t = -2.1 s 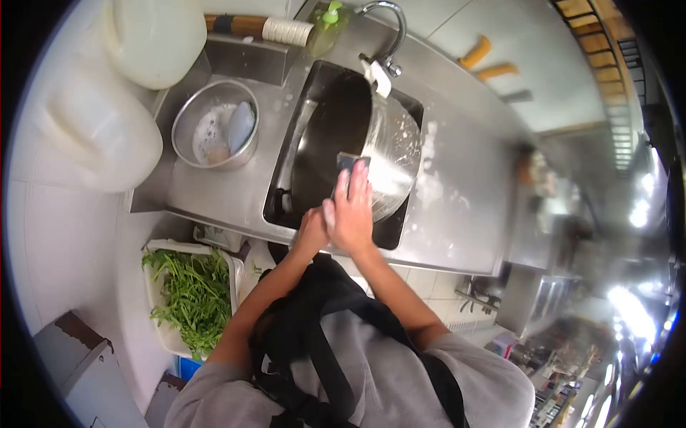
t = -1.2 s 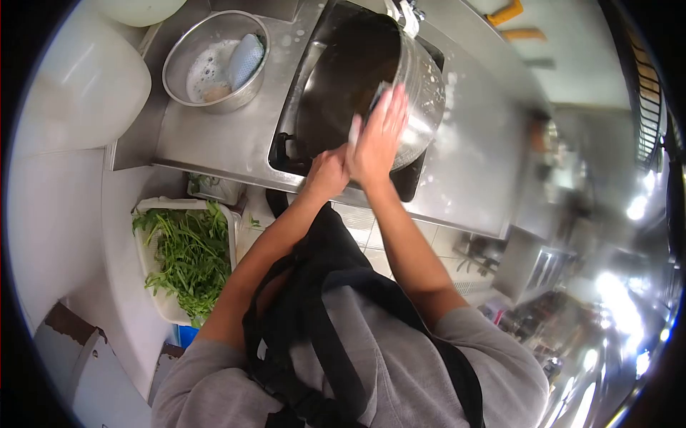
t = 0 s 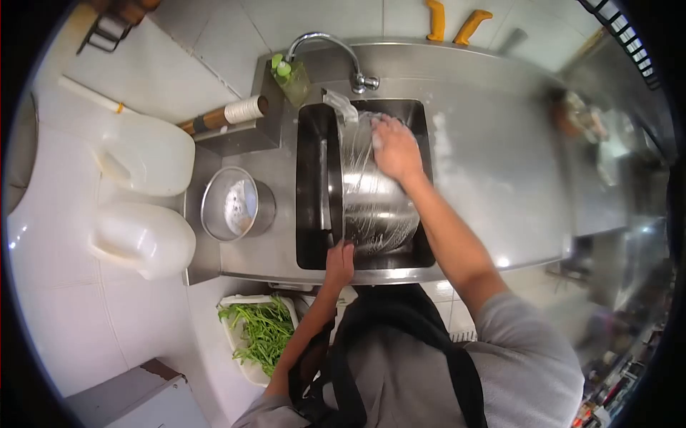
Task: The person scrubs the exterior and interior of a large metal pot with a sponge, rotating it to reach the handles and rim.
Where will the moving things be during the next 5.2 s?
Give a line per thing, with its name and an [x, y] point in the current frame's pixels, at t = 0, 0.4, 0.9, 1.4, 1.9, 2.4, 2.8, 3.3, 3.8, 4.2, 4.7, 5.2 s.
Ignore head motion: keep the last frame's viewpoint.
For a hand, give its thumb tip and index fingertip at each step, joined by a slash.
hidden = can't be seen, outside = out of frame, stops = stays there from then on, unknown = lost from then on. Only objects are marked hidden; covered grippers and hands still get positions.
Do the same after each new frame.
large steel pot: [371, 184] [378, 173] [399, 171] [406, 177] [404, 177] [403, 178] [412, 183] [406, 175] [406, 176] [402, 169] stops
dark gray scouring sponge: [371, 201] [382, 202] [415, 188] [429, 164] [427, 152] [427, 162] hidden hidden hidden hidden hidden hidden
left hand: [350, 242]/[350, 242] [346, 148]/[340, 153] [381, 187]/[372, 191] [395, 209]/[385, 213] [393, 215]/[384, 219] [393, 214]/[385, 218] [400, 176]/[390, 183] [398, 146]/[388, 155] [398, 144]/[390, 153] [393, 148]/[384, 156] [390, 142]/[381, 148] [393, 127]/[384, 135]
right hand: [376, 139]/[374, 118] [378, 225]/[369, 205] [408, 201]/[410, 173] [425, 184]/[426, 161] [424, 172]/[424, 147] [425, 178]/[423, 151] [411, 131]/[408, 120] [418, 145]/[423, 123] [415, 145]/[422, 124] [405, 196]/[422, 162] [408, 146]/[417, 121] [408, 133]/[417, 112]

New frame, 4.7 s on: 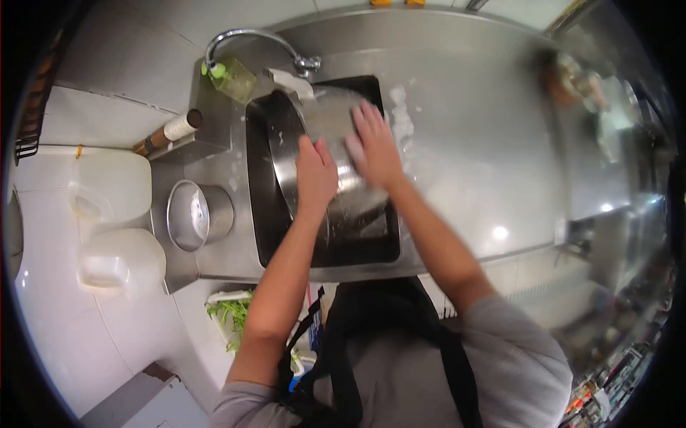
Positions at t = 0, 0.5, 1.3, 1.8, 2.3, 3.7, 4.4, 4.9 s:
dark gray scouring sponge: hidden hidden [363, 166] [374, 152] [384, 159] [372, 203] [377, 215] [365, 156]
left hand: [322, 136]/[315, 144] [324, 118]/[318, 128] [324, 109]/[317, 119] [325, 108]/[318, 118] [324, 108]/[318, 119] [327, 184]/[319, 178] [275, 121]/[274, 115] [305, 176]/[288, 142]
right hand: [348, 136]/[358, 104] [352, 119]/[362, 92] [351, 185]/[361, 150] [360, 166]/[377, 133] [370, 172]/[386, 139] [359, 229]/[366, 195] [362, 244]/[370, 212] [354, 190]/[359, 151]

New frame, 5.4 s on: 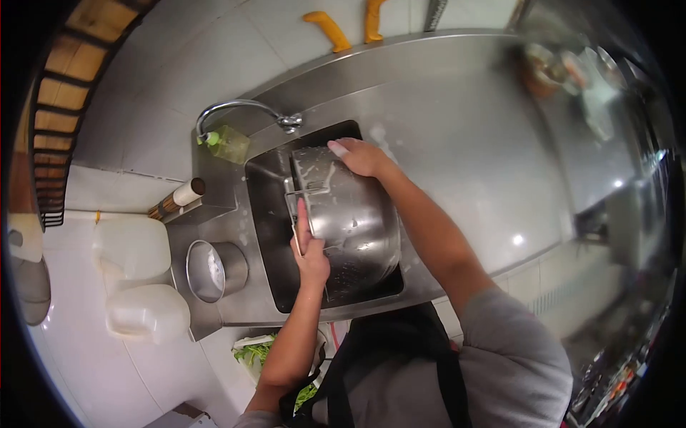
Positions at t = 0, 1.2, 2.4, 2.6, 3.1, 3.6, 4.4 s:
large steel pot: [345, 219] [341, 218] [329, 225] [332, 224] [331, 224] [320, 221] [317, 221]
dark gray scouring sponge: hidden hidden [375, 220] [366, 212] [340, 192] [316, 214] [290, 208]
left hand: [321, 238]/[301, 196] [298, 126]/[296, 137] [315, 204]/[308, 208] [316, 200]/[308, 203] [313, 205]/[310, 206] [325, 253]/[322, 252] [319, 274]/[318, 272]
right hand: [336, 149]/[339, 143] [360, 187]/[373, 161] [367, 240]/[374, 208] [354, 204]/[366, 171] [336, 222]/[336, 193] [318, 237]/[308, 214] [296, 226]/[281, 207]

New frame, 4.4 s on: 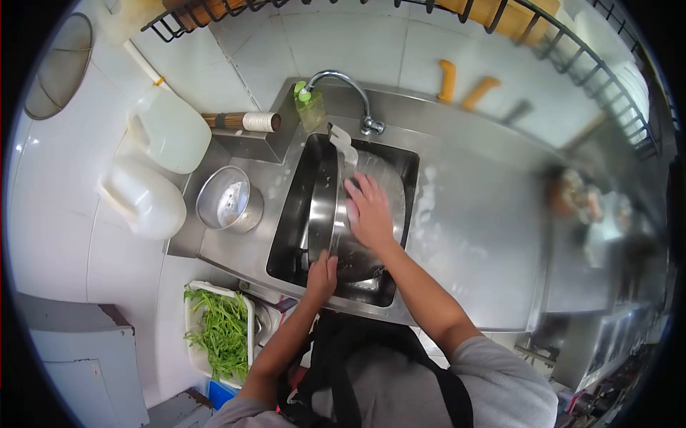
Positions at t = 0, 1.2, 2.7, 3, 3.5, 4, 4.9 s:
large steel pot: [357, 212] [331, 201] [302, 208] [305, 205] [308, 204] [312, 208] [332, 203]
dark gray scouring sponge: [355, 186] [316, 195] hidden hidden hidden [315, 198] [330, 201]
left hand: [334, 255]/[330, 254] [303, 247]/[313, 250] [298, 241]/[306, 246] [303, 241]/[309, 247] [299, 238]/[306, 244] [303, 247]/[308, 252] [311, 252]/[318, 254]
right hand: [350, 203]/[349, 182] [313, 213]/[308, 190] [302, 227]/[296, 204] [299, 194]/[298, 170] [298, 216]/[295, 192] [311, 202]/[313, 180] [327, 216]/[323, 193]

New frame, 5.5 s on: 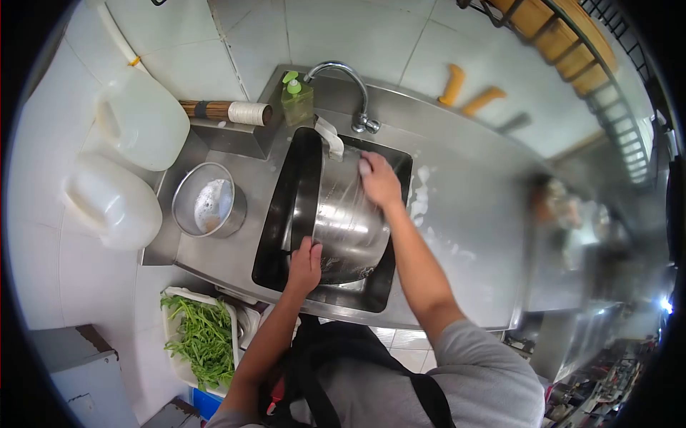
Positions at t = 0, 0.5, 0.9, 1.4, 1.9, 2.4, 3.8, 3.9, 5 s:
large steel pot: [341, 214] [321, 225] [310, 229] [314, 225] [323, 222] [337, 220] [379, 236] [377, 234] [390, 238]
dark gray scouring sponge: [323, 189] [319, 171] [312, 183] [314, 168] [314, 196] [328, 235] [396, 247] [395, 218] [402, 190]
left hand: [319, 243]/[316, 244] [328, 254]/[323, 253] [320, 255]/[318, 257] [319, 263]/[318, 263] [322, 265]/[322, 263] [332, 276]/[332, 273] [350, 274]/[341, 266] [349, 275]/[340, 270] [359, 239]/[362, 231]
right hand: [363, 161]/[364, 152] [316, 176]/[319, 157] [312, 201]/[314, 169] [314, 180]/[316, 151] [315, 213]/[317, 181] [327, 253]/[331, 220] [390, 262]/[393, 239] [387, 241]/[391, 216] [401, 191]/[390, 177]

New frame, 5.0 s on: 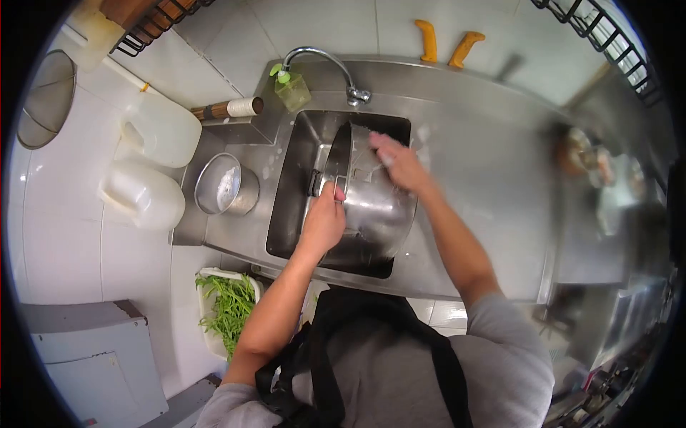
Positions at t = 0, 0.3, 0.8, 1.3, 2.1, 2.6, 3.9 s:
large steel pot: [368, 195] [367, 193] [363, 187] [362, 188] [356, 188] [360, 182] [355, 185]
dark gray scouring sponge: [385, 149] [388, 143] [368, 164] [369, 156] [364, 164] [375, 173] [363, 194]
left hand: [336, 197]/[338, 190] [335, 202]/[337, 195] [333, 207]/[335, 202] stops
right hand: [381, 150]/[370, 139] [391, 146]/[383, 140] [367, 182]/[355, 170] [371, 169]/[356, 161] [372, 180]/[355, 173] [382, 191]/[362, 183] [370, 184]/[357, 173]

